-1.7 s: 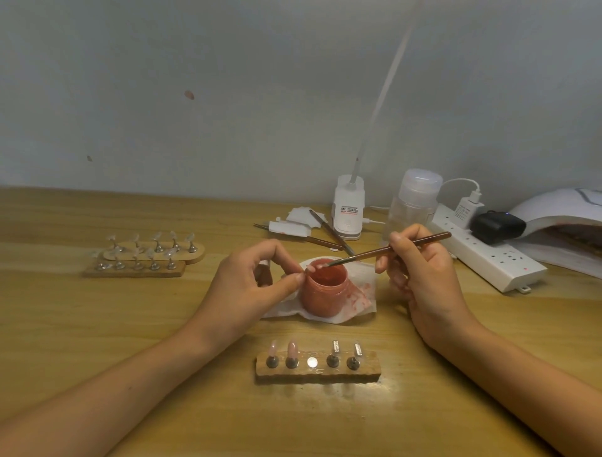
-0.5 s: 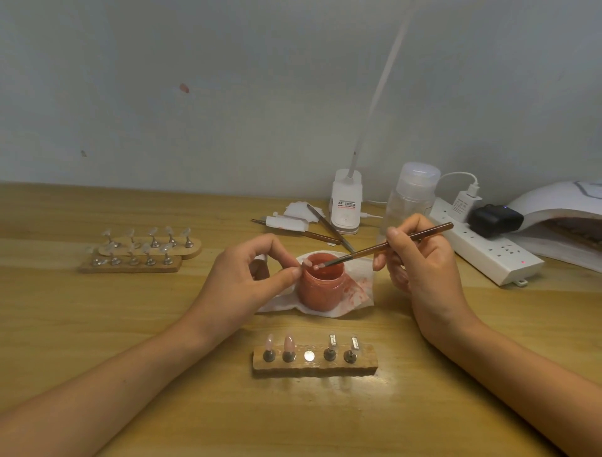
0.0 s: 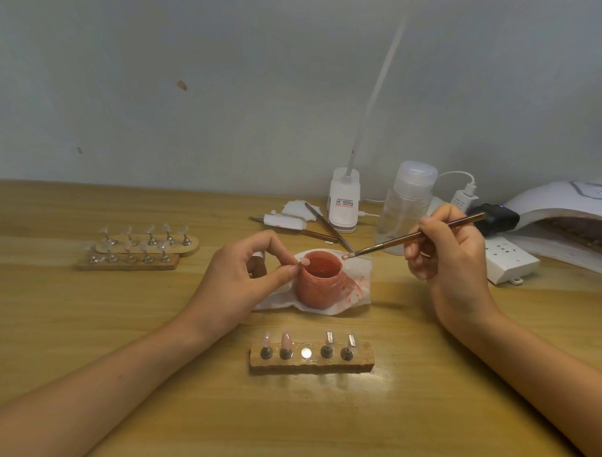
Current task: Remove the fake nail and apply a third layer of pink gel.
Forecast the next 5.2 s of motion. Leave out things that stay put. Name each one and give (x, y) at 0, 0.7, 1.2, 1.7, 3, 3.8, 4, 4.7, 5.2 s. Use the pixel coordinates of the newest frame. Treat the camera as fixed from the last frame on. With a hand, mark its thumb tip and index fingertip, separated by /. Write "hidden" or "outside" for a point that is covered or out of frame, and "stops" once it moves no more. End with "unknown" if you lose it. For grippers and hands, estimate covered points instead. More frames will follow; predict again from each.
brown-handled nail brush: (414, 236) (381, 240) (375, 243) (371, 244) (383, 244) (375, 244) (383, 242) (382, 241) (375, 243)
right hand: (419, 211)/(422, 227) (394, 220)/(392, 236) (387, 221)/(384, 236) (383, 222)/(378, 239) (392, 219)/(389, 236) (384, 221)/(381, 237) (393, 220)/(389, 235) (393, 220)/(388, 236) (386, 222)/(380, 236)

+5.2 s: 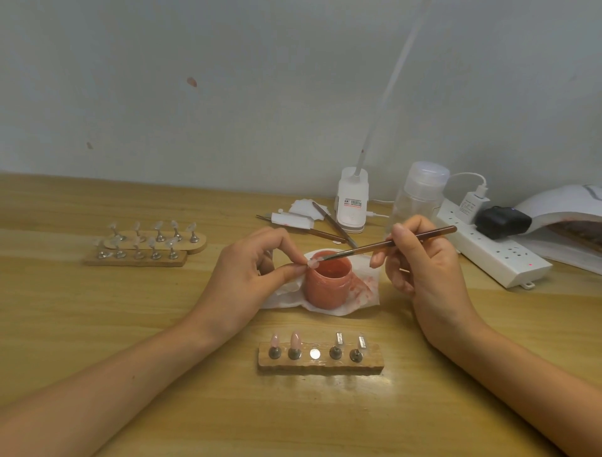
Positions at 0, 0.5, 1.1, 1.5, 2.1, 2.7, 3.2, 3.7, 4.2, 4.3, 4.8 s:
brown-handled nail brush: (386, 244) (391, 242) (402, 241) (425, 236) (428, 243) (417, 245) (413, 246) (414, 244) (402, 232) (389, 230) (385, 235)
fake nail on metal stand: (312, 264) (312, 264) (312, 263) (311, 263) (309, 259) (325, 342) (317, 343) (310, 345) stops
fake nail on metal stand: (338, 346) (338, 346) (338, 346) (338, 346) (338, 346) (338, 346) (338, 346) (330, 351) (332, 354) (332, 355) (299, 257)
left hand: (306, 270)/(303, 268) (313, 269)/(304, 267) (308, 270)/(302, 269) (307, 270)/(301, 270) (305, 265)/(301, 262) (331, 354)/(328, 348) (322, 357)/(321, 351) (320, 361)/(330, 336) (338, 364)/(332, 356) (335, 365)/(331, 356) (315, 270)/(306, 258)
right hand: (398, 222)/(391, 237) (403, 220)/(396, 236) (411, 220)/(408, 237) (430, 210)/(430, 227) (435, 229)/(438, 233) (426, 226)/(430, 233) (423, 226)/(423, 233) (425, 226)/(424, 233) (402, 206)/(406, 227) (383, 205)/(390, 222) (384, 212)/(388, 232)

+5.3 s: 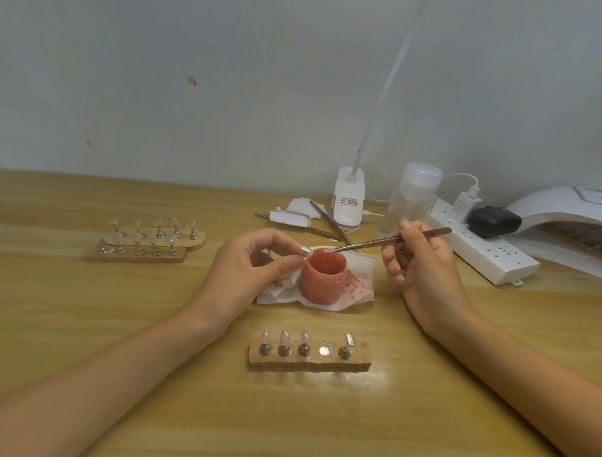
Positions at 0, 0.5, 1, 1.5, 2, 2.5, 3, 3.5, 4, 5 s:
right hand: (401, 218)/(398, 236) (395, 223)/(400, 236) (387, 225)/(388, 237) stops

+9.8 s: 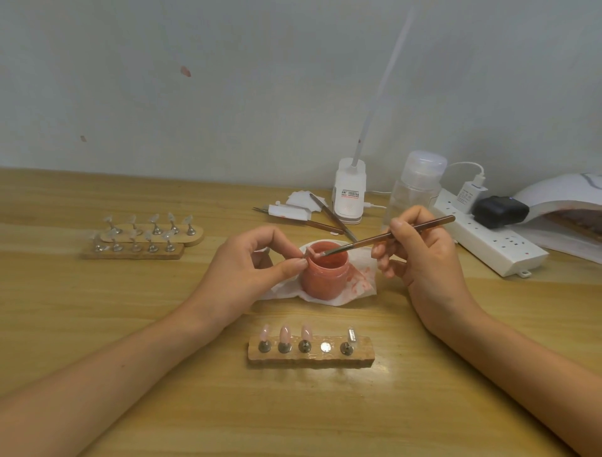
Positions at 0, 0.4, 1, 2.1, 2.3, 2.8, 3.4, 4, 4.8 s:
brown-handled nail brush: (386, 236) (387, 235) (385, 237) (419, 232) (420, 227) (388, 227) (378, 234) (384, 231) (390, 239)
right hand: (391, 217)/(391, 229) (394, 215)/(396, 228) (390, 216)/(391, 229) (426, 211)/(431, 227) (423, 213)/(423, 216) (402, 209)/(402, 226) (392, 211)/(391, 230) (400, 208)/(396, 227) (399, 214)/(401, 232)

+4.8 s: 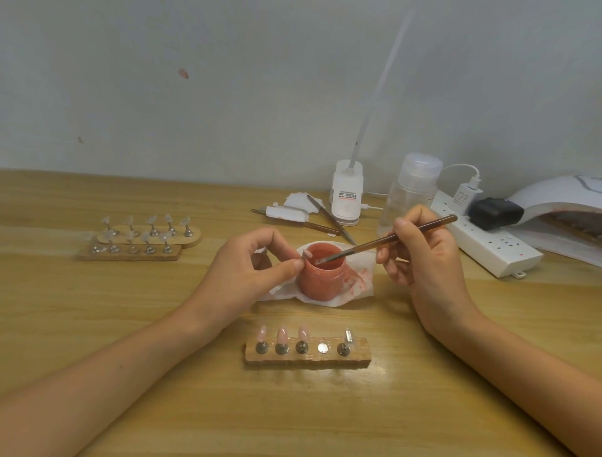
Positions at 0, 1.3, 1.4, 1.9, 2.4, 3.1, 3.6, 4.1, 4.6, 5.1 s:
brown-handled nail brush: (387, 240) (417, 243) (417, 244) (415, 242) (416, 240) (389, 215) (383, 219) (391, 234) (385, 231) (381, 236)
fake nail on metal stand: (302, 340) (302, 340) (302, 340) (302, 340) (290, 340) stops
fake nail on metal stand: (307, 255) (314, 302) (323, 330) (323, 335) (309, 343) stops
fake nail on metal stand: (346, 343) (346, 343) (346, 343) (346, 343) (332, 349) (336, 354) (294, 242) (295, 241) (304, 251) (307, 254)
wooden nail holder block: (308, 352) (308, 352) (308, 352) (308, 352) (299, 356) stops
left hand: (300, 263)/(294, 263) (328, 307)/(322, 303) (336, 339)/(328, 335) (328, 351)/(328, 343) (321, 368)/(328, 338) (345, 366)/(336, 361) (307, 260)/(304, 252) (296, 254)/(295, 247) (299, 258)/(300, 250) (297, 262)/(298, 255)
right hand: (396, 216)/(397, 233) (426, 223)/(425, 225) (424, 222)/(424, 226) (424, 221)/(422, 225) (423, 219)/(424, 224) (392, 189)/(390, 206) (388, 193)/(386, 213) (400, 213)/(401, 228) (397, 212)/(400, 228) (389, 216)/(392, 230)

